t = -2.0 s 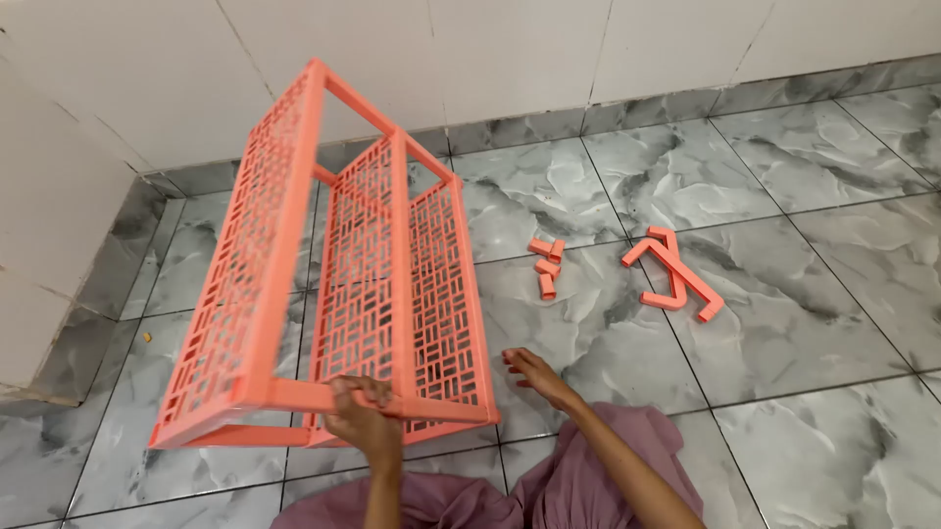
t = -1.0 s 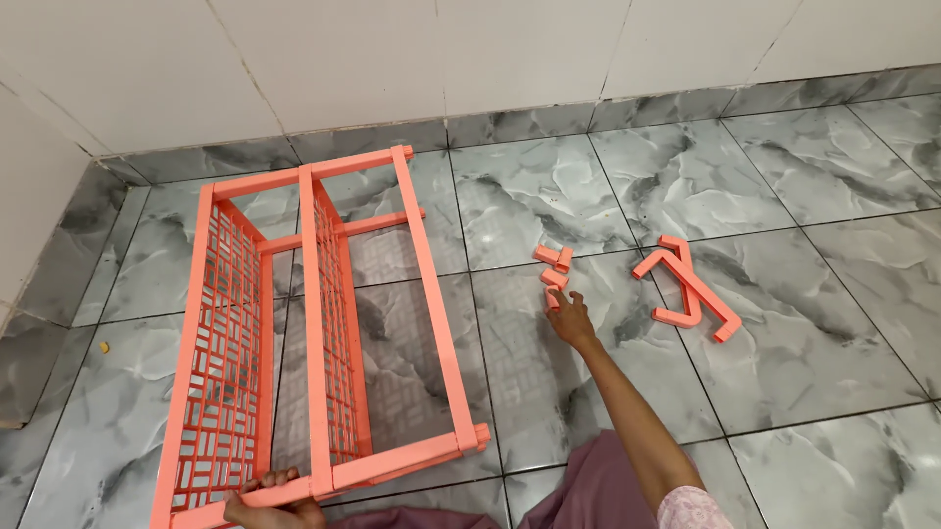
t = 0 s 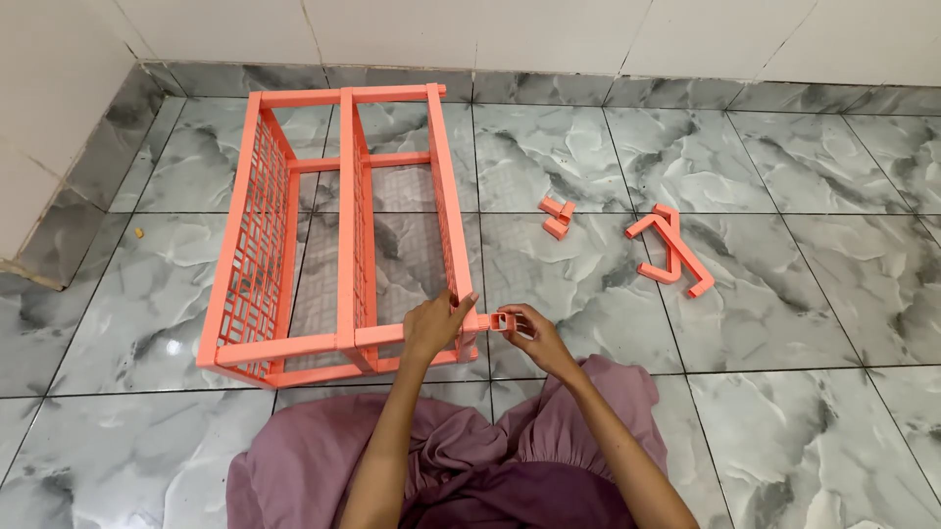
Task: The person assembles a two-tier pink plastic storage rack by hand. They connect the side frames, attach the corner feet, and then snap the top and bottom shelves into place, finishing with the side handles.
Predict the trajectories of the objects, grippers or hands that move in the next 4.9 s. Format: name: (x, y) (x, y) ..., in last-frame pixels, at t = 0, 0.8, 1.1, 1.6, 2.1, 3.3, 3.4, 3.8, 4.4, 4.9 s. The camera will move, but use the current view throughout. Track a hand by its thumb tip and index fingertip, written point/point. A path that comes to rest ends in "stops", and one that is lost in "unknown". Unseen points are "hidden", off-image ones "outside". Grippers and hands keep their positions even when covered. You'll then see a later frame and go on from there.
short pink plastic foot: (501, 322) (500, 321) (497, 322) (499, 324) (493, 326) (504, 328) (503, 331) (494, 334) (496, 350) (496, 350)
left hand: (474, 295)/(453, 307) (474, 297)/(453, 310) (474, 297)/(454, 314) (471, 297)/(453, 316) (466, 296)/(452, 319) (478, 299)/(461, 322) (478, 299)/(461, 322) (474, 306)/(457, 324) (468, 324)/(450, 327) (468, 337)/(449, 344)
right hand: (506, 332)/(501, 310) (502, 334)/(488, 309) (496, 336)/(487, 310) (604, 263)/(591, 249) (523, 272)/(512, 258) (589, 268)/(568, 256) (533, 279)/(511, 268) (521, 283)/(500, 276) (553, 247)/(573, 224) (552, 249)/(560, 236)

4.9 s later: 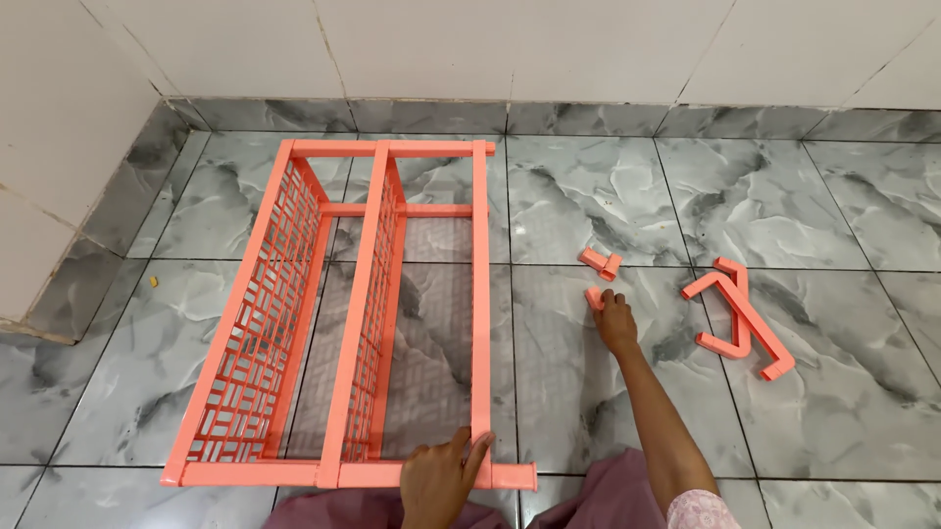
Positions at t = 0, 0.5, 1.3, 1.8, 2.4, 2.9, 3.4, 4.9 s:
pink plastic storage rack: (357, 306) (360, 344) (366, 295) (367, 303) (368, 319) (350, 327) stops
short pink plastic foot: (595, 300) (566, 352) (513, 465) (510, 478) (553, 488) (540, 491) stops
left hand: (487, 443)/(465, 447) (479, 501)/(454, 499) (445, 481)/(437, 458) (444, 476)/(446, 456) (479, 487)/(470, 461) (467, 497)/(458, 467) (466, 499)/(457, 470) (475, 504)/(467, 475)
right hand: (592, 312)/(602, 296) (569, 359)/(573, 341) (524, 471)/(521, 447) (520, 464)/(516, 444) (555, 487)/(550, 456) (544, 490)/(533, 460) (655, 417)/(641, 385) (619, 396)/(594, 376)

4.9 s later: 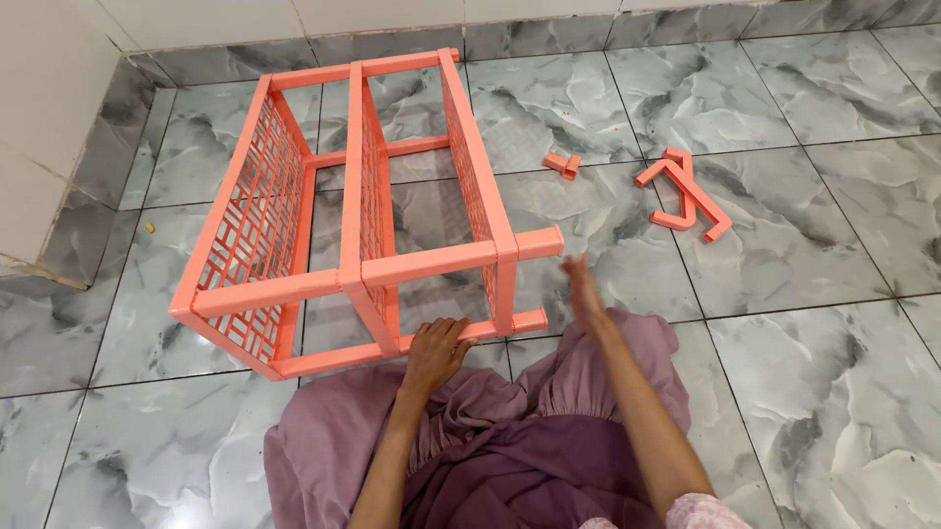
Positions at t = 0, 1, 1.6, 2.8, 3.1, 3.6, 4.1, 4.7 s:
pink plastic storage rack: (357, 210) (354, 215) (347, 217) (297, 210) (321, 188) (395, 221) (398, 211) (419, 181)
short pink plastic foot: (529, 320) (529, 320) (514, 339) outside stops
left hand: (474, 342)/(466, 324) (473, 345)/(465, 326) (466, 363)/(457, 336) (280, 376)/(294, 342) (280, 357)/(240, 343) (442, 304)/(428, 289) (403, 288)/(394, 269) (339, 189)/(323, 159)
right hand: (585, 258)/(567, 256) (610, 260)/(597, 255) (503, 304)/(492, 298) (437, 198)/(431, 165) (415, 197)/(427, 175) (350, 175)/(381, 159) (402, 149)/(410, 116) (521, 150)/(503, 128)

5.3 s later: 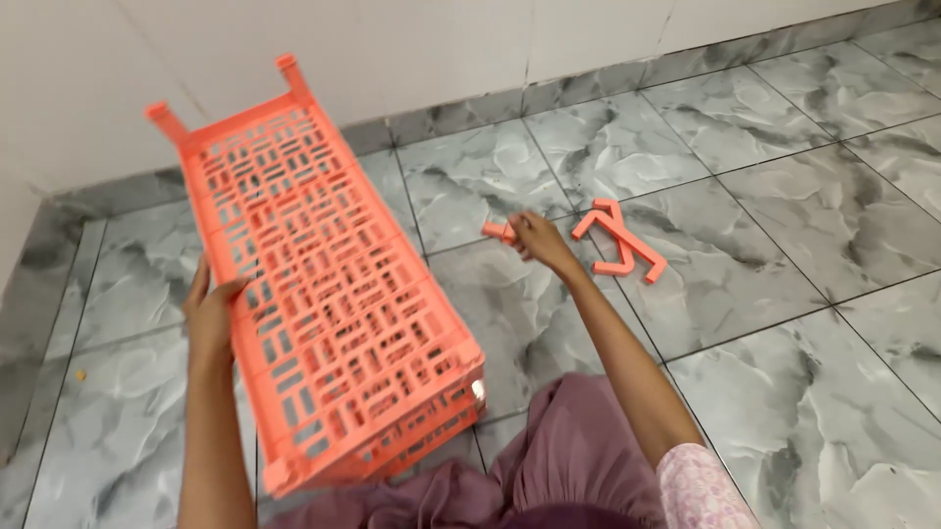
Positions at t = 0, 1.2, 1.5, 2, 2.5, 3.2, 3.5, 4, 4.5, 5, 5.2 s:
pink plastic storage rack: (335, 294) (323, 274) (335, 251) (339, 283) (288, 347) (281, 356) (281, 353) (285, 358) stops
short pink plastic foot: (496, 231) (505, 288) (502, 266) (447, 298) (461, 349) (477, 388) stops
short pink plastic foot: (513, 235) hidden hidden hidden hidden (512, 334) stops
left hand: (238, 283)/(209, 249) (184, 315)/(221, 295) (272, 451)/(291, 398) (315, 404)/(299, 392) (387, 396)/(332, 419) (440, 427)/(389, 428) (444, 432)/(391, 431) stops
right hand: (510, 219)/(508, 227) (502, 297)/(510, 285) (498, 274)/(507, 258) (454, 300)/(458, 250) (467, 365)/(464, 322) (483, 405)/(476, 373) (484, 411)/(472, 374) (485, 329)/(487, 284) (589, 276)/(578, 253) (478, 330)/(469, 303) (524, 301)/(508, 279)

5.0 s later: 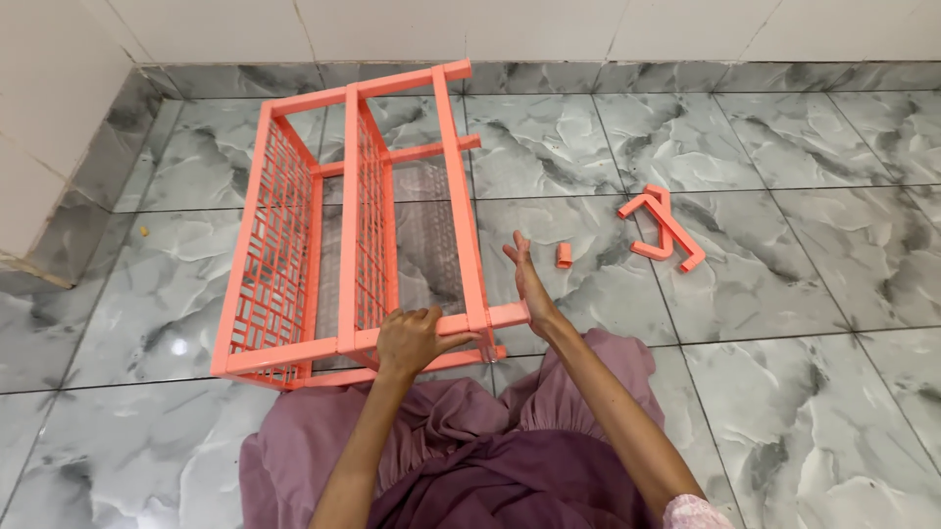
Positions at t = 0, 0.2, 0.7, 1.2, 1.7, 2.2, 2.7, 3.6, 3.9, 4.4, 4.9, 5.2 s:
pink plastic storage rack: (356, 235) (354, 234) (358, 232) (354, 231) (355, 231) (370, 224) (367, 218) stops
short pink plastic foot: (509, 314) (509, 310) (511, 311) (511, 311) (506, 309) (506, 268) stops
short pink plastic foot: (563, 254) (563, 254) (563, 254) (563, 254) (563, 254) (573, 252) (567, 257) (515, 333) (526, 324) (540, 302) stops
left hand: (475, 340)/(430, 327) (474, 338)/(429, 326) (480, 338)/(435, 326) (480, 338)/(434, 325) (481, 333)/(436, 320) (488, 334)/(440, 319) (484, 321)/(439, 311) (486, 309)/(437, 296) (485, 302)/(434, 295) (467, 298)/(423, 290) (468, 297)/(421, 297) (472, 297)/(424, 299)
right hand: (527, 249)/(517, 232) (574, 233)/(558, 219) (528, 248)/(518, 233) (663, 227)/(641, 213) (529, 241)/(515, 227) (552, 270)/(570, 246) (554, 275)/(561, 263) (532, 345)/(521, 327) (534, 338)/(528, 314) (614, 250)/(611, 233) (600, 251)/(603, 234) (581, 240)/(587, 222)

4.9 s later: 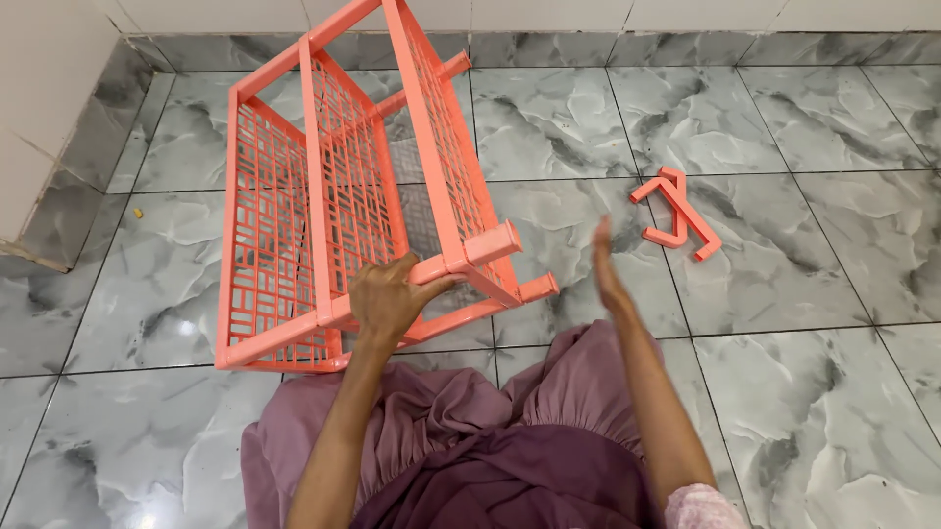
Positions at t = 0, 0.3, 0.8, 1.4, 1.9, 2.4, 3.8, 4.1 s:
pink plastic storage rack: (348, 198) (349, 197) (347, 201) (343, 204) (347, 210) (351, 218) (380, 217) (374, 199)
short pink plastic foot: (538, 288) (538, 288) (538, 288) (530, 305) (504, 343) (504, 343) (504, 343) hidden
left hand: (461, 282)/(411, 281) (466, 282)/(415, 283) (466, 284)/(417, 283) (470, 299)/(423, 297) (484, 312)/(436, 301) (490, 320)/(442, 310) (278, 356)/(259, 397) (240, 342)/(215, 339)
right hand: (603, 234)/(607, 216) (583, 222)/(591, 203) (627, 214)/(624, 201) (542, 249)/(550, 234) (717, 182)/(712, 140) (484, 270)/(492, 217) (507, 319)/(506, 298) (512, 310)/(514, 288)

